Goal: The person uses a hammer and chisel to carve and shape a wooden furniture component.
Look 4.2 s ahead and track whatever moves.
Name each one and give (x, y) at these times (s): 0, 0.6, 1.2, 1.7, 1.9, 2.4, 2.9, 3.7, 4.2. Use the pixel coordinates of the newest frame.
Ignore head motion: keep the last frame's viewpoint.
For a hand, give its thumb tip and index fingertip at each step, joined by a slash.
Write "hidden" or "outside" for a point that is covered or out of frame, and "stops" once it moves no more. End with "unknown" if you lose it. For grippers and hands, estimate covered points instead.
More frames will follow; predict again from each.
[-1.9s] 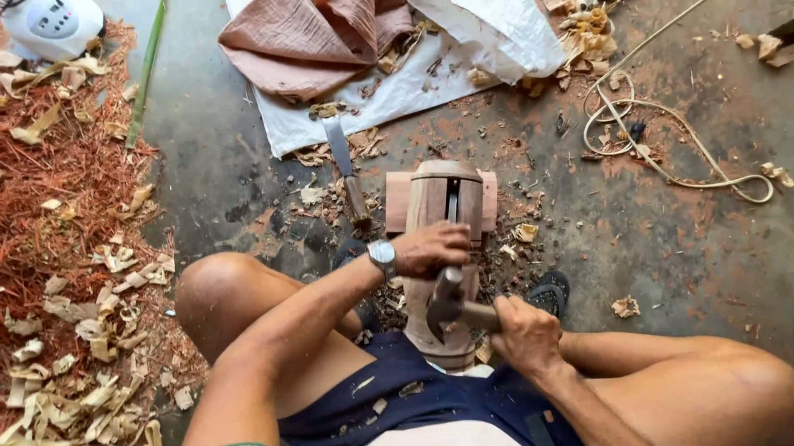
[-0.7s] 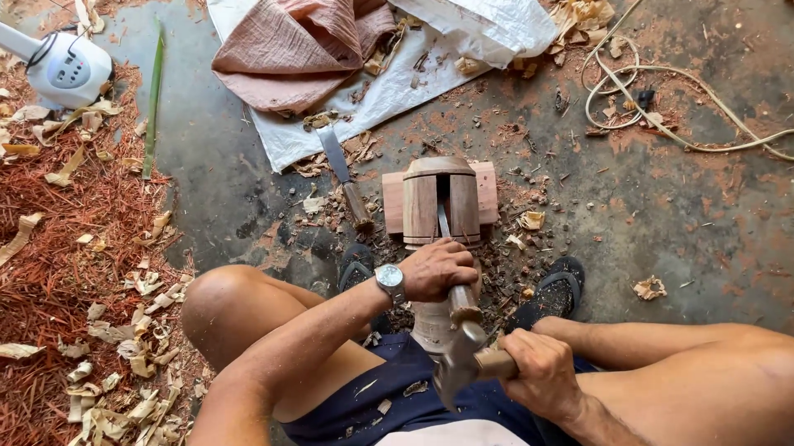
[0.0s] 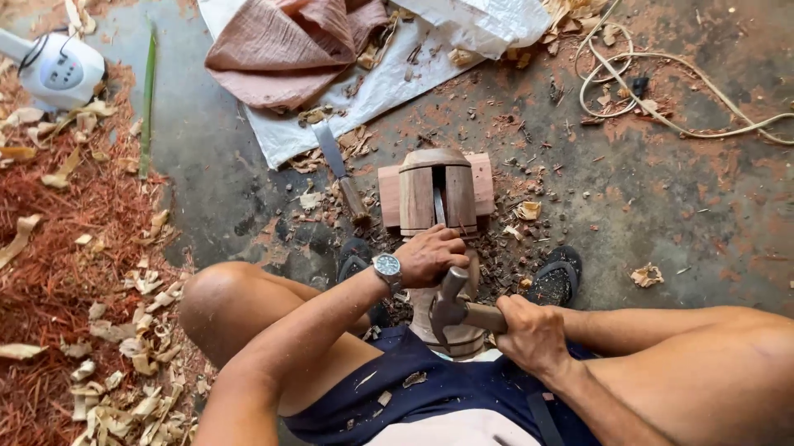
claw hammer with dark handle: (474, 315) (478, 376) (550, 267) (540, 290) (520, 304) (474, 312) (481, 343) (467, 324) (457, 387)
narrow chisel with wooden handle: (445, 248) (452, 249) (459, 247) (454, 266) (453, 264) (446, 252) (446, 253) (447, 250) (444, 259)
left hand: (450, 272)/(465, 266) (452, 272)/(458, 272) (466, 266)/(481, 260) (455, 288)/(471, 281) (450, 284)/(470, 272) (448, 286)/(468, 276) (446, 286)/(466, 270) (446, 279)/(463, 273) (439, 279)/(459, 271)
right hand: (508, 327)/(510, 321) (499, 358)/(500, 343) (536, 289)/(548, 286) (521, 309)/(539, 302) (502, 325)/(525, 315) (498, 324)/(505, 323) (491, 343)/(495, 330) (499, 335)/(502, 329) (474, 371)/(481, 368)

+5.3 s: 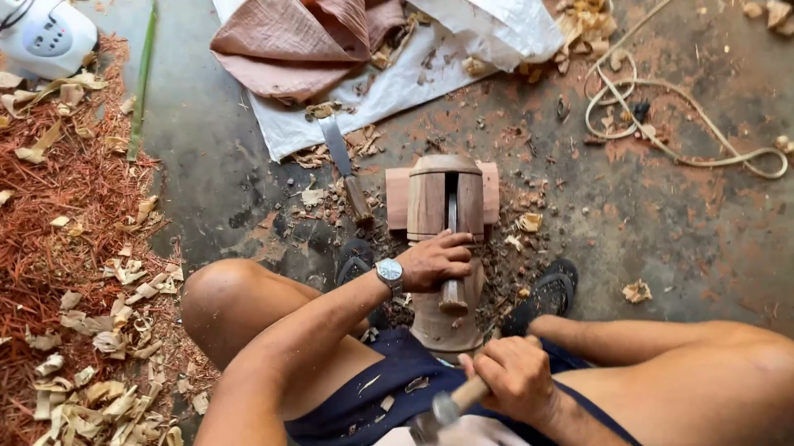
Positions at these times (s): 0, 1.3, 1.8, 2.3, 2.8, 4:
claw hammer with dark handle: (462, 398) (508, 341) (493, 346) (495, 358) (490, 374) (508, 276)
narrow chisel with wooden handle: (453, 254) (462, 268) (456, 264) (457, 266) (454, 263) (452, 253)
left hand: (447, 279)/(466, 275) (472, 297)/(484, 297) (459, 295)/(479, 291) (459, 289)/(478, 275) (453, 285)/(473, 277) (449, 274)/(464, 273)
right hand: (476, 350)/(488, 355) (499, 354)/(517, 348) (488, 359)/(508, 350) (494, 354)/(511, 349) (490, 354)/(510, 356) (501, 296)/(516, 295)

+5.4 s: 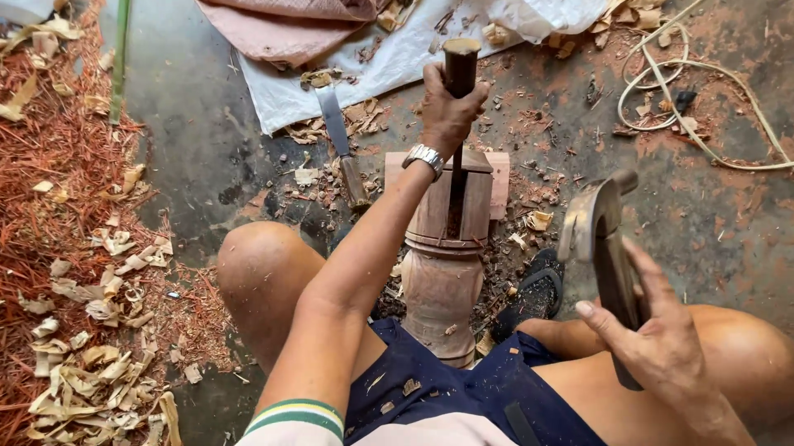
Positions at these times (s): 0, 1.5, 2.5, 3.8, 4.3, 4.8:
claw hammer with dark handle: (613, 270) (623, 85) (630, 75) (600, 153) (649, 86) (648, 73)
narrow chisel with wooden handle: (459, 105) (470, 117) (470, 126) (441, 107) (470, 102) (472, 104)
left hand: (491, 83)/(457, 75) (493, 106)/(475, 95) (492, 114)/(475, 105) (475, 81)/(458, 83) (502, 79)/(485, 84) (502, 83)/(485, 90)
right hand: (586, 313)/(621, 250) (536, 106)/(524, 32) (541, 120)/(527, 60) (572, 200)/(611, 109) (616, 136)/(654, 38) unknown

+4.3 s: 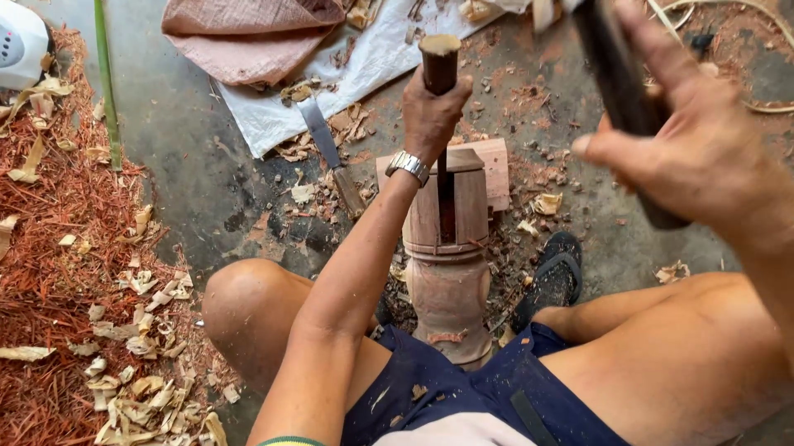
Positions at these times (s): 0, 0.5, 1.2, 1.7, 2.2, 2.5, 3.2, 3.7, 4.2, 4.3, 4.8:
claw hammer with dark handle: (618, 87) (620, 64) (623, 38) (626, 38) (613, 51) (524, 68) (610, 77) (573, 48) (560, 170) (566, 176) (581, 168)
narrow chisel with wooden handle: (440, 105) (443, 107) (447, 109) (447, 111) (450, 111) (454, 118) (455, 125) (454, 126) (452, 150) (454, 153) (443, 143)
left hand: (470, 76)/(454, 83) (472, 80)/(455, 89) (469, 85)/(456, 89) (468, 91)/(455, 91) (467, 89)/(456, 90) (475, 102)/(459, 102) (476, 107)/(462, 101) (474, 117)/(461, 113) (479, 124)/(471, 133) (454, 101)/(465, 127) (472, 106)/(464, 105)

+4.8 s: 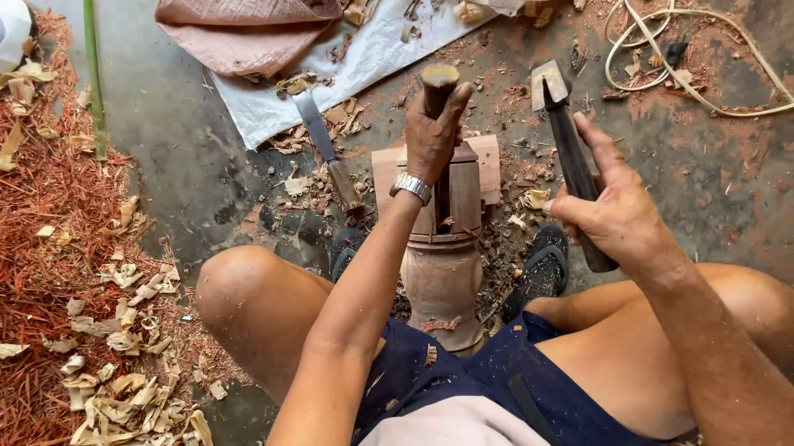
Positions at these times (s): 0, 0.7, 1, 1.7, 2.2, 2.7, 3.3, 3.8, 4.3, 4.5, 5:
claw hammer with dark handle: (571, 151) (495, 112) (536, 67) (565, 153) (619, 34) (586, 33) (550, 55) (507, 67) (576, 207) (597, 235) (547, 257)
narrow chisel with wooden handle: (439, 130) (445, 140) (448, 130) (427, 136) (426, 143) (424, 139) (435, 129) (437, 133) (384, 158) (408, 183) (430, 206)
left hand: (467, 92)/(459, 95) (470, 114)/(465, 112) (481, 105)/(466, 109) (457, 114)/(448, 123) (457, 120)/(441, 121) (452, 117)/(446, 116) (461, 106)/(447, 111) (461, 114)/(445, 118) (411, 136)/(409, 145) (439, 176)/(433, 173) (467, 198)/(450, 194)
right hand: (554, 207)/(582, 118) (521, 146)/(489, 71) (525, 95)/(518, 46) (554, 216)/(565, 108) (577, 90)/(594, 94) (521, 66)/(539, 61) (509, 116)/(490, 79) (512, 124)/(504, 93) (538, 250)/(594, 173) (558, 269)/(619, 198) (534, 304)/(571, 259)

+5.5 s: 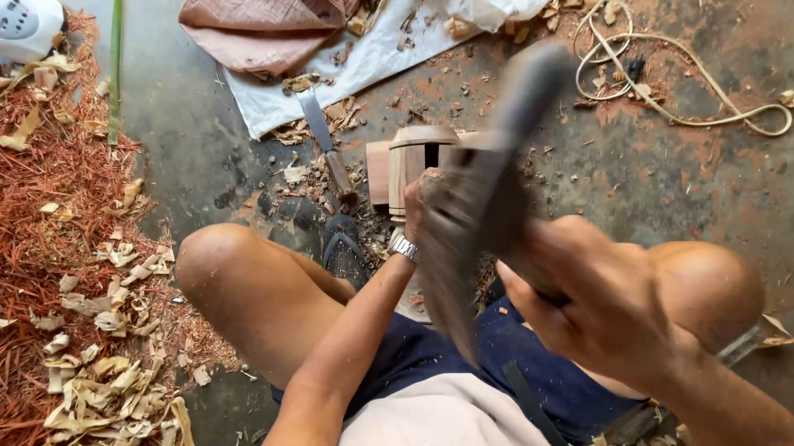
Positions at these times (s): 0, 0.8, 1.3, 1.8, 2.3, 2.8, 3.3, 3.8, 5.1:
claw hammer with dark handle: (496, 217) (516, 221) (618, 208) (493, 213) (572, 201) (489, 219) (608, 211) (515, 199) (541, 219)
narrow chisel with wooden handle: (434, 192) (444, 156) (451, 187) (431, 145) (461, 192) (411, 152) (459, 189) (419, 128) (420, 188)
left hand: (468, 191)/(454, 184) (468, 146)/(452, 133) (479, 192)/(464, 183) (456, 143)/(437, 136) (486, 185)/(475, 184) (453, 153)/(447, 149) (484, 197)/(471, 192) (455, 107)/(439, 105) (444, 168)/(456, 147)
right hand: (502, 276)/(500, 216) (519, 266)/(534, 200) (522, 261)/(538, 192) (509, 258)/(506, 199) (547, 261)/(591, 188) (510, 260)/(502, 205) (563, 266)/(631, 192) (515, 242)/(534, 179) (519, 246)/(553, 177)

